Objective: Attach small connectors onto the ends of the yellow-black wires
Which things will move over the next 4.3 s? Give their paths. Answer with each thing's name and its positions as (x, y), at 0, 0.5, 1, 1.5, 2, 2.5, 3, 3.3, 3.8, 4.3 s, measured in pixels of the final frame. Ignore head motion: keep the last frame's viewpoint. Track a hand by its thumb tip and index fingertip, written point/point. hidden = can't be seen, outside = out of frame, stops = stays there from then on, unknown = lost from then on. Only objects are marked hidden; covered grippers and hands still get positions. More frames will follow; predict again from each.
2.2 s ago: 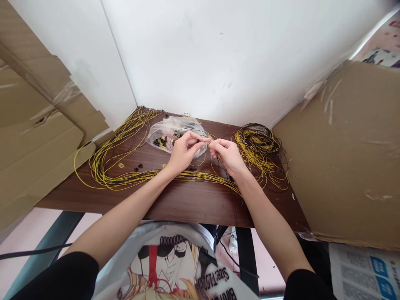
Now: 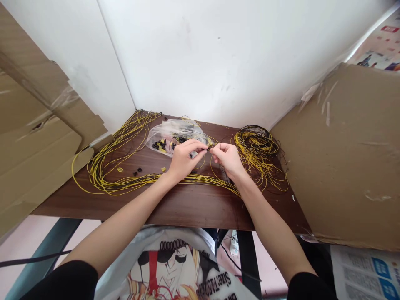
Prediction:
left hand: (206, 151)/(209, 150) (205, 152)/(209, 150) (206, 152)/(209, 151) (204, 148)/(206, 149) (205, 151)/(207, 151) (202, 147)/(204, 148) (204, 150)/(207, 150) (203, 148)/(205, 147) (205, 150)/(207, 149) (203, 149)/(202, 142)
right hand: (210, 151)/(214, 155) (210, 153)/(211, 156) (209, 153)/(210, 156) (206, 149)/(207, 150) stops

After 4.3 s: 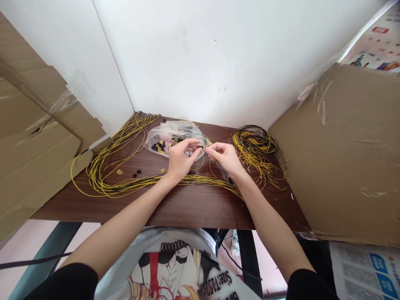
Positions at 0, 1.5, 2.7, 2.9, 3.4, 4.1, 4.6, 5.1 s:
yellow-black wire pair: (209, 163) (177, 114) (206, 142) (207, 143) (206, 125) (212, 137) (210, 139) (209, 139)
small black connector: (203, 148) (221, 139) (212, 140) (212, 141) (229, 133) (221, 135) stops
left hand: (202, 150)/(201, 143) (102, 68)/(95, 77) (207, 136)/(205, 140) (207, 143)/(205, 150) (169, 112)/(166, 115) (206, 136)/(209, 126) (200, 139)/(200, 143) (194, 145)/(198, 137)
right hand: (205, 149)/(207, 153) (221, 138)/(221, 141) (214, 142)/(214, 141) (214, 142)/(214, 141) (230, 136)/(230, 134) (223, 139)/(222, 136) (222, 141)/(222, 138) (221, 141)/(221, 138)

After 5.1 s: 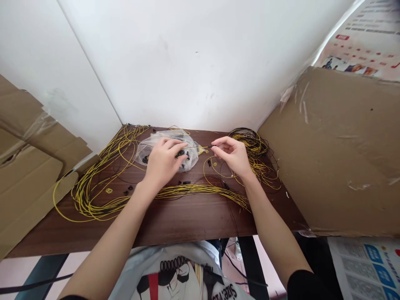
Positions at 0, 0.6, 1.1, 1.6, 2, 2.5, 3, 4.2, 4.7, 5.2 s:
yellow-black wire pair: (200, 148) (194, 156) (192, 156) (200, 163) (194, 166) (194, 165) (195, 166) (194, 170) (197, 164) (194, 166)
small black connector: (211, 146) (202, 151) (196, 153) (201, 158) (189, 152) (187, 151) (186, 151) (183, 151) (190, 154) (185, 151)
left hand: (186, 155)/(190, 146) (199, 159)/(198, 157) (196, 156)/(194, 154) (203, 163)/(204, 160) (193, 156)/(195, 152) (191, 155)/(194, 154) (191, 155)/(194, 153) (189, 154)/(190, 153) (195, 158)/(196, 154) (190, 155)/(190, 156)
right hand: (212, 149)/(212, 145) (202, 155)/(202, 149) (202, 154)/(201, 146) (203, 151)/(203, 142) (192, 164)/(195, 159) (193, 166)/(194, 164) (196, 167)/(197, 167) (193, 172)/(194, 170) (192, 162)/(192, 161) (192, 166)/(195, 168)

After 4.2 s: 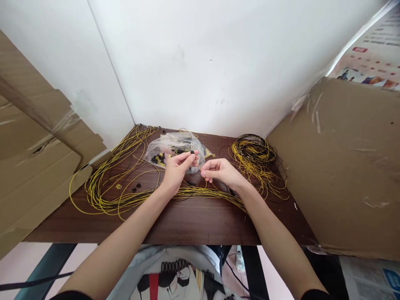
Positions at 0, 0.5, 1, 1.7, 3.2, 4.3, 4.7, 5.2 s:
small black connector: (193, 152) (199, 156) (194, 153) (195, 153) (203, 162) stops
left hand: (198, 156)/(199, 155) (203, 161)/(205, 156) (199, 157)/(199, 158) (200, 157)/(201, 157) (205, 165)/(204, 160) stops
right hand: (200, 174)/(202, 173) (200, 164)/(200, 164) (200, 168)/(202, 171) (203, 171)/(204, 172) (206, 163)/(206, 162) stops

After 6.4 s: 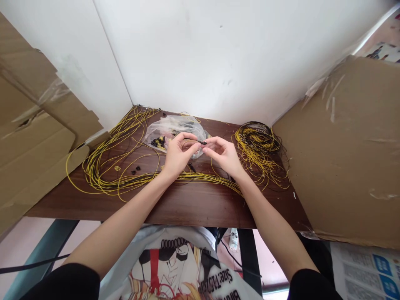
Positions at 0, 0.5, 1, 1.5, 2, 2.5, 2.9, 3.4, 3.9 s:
left hand: (204, 146)/(199, 141) (202, 146)/(201, 146) (202, 147)/(202, 146) (202, 147)/(206, 148) (200, 146)/(203, 147) (201, 146)/(201, 146) (201, 147)/(203, 148) (202, 149)/(203, 149) (205, 146)/(205, 141)

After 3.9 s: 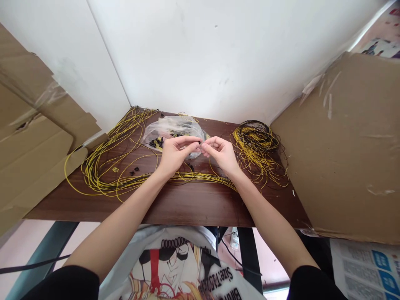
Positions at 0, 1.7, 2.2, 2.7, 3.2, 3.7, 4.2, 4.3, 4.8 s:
yellow-black wire pair: (208, 160) (189, 160) (186, 162) (195, 160) (206, 159) (206, 160) stops
small black connector: (199, 142) (192, 139) (193, 140) (194, 141) (196, 142) (197, 143) stops
small yellow connector insert: hidden hidden hidden (220, 139) (200, 143) stops
left hand: (203, 145)/(203, 141) (195, 140)/(192, 137) (195, 144)/(193, 139) unknown
right hand: (202, 145)/(204, 146) (201, 141)/(197, 141) unknown

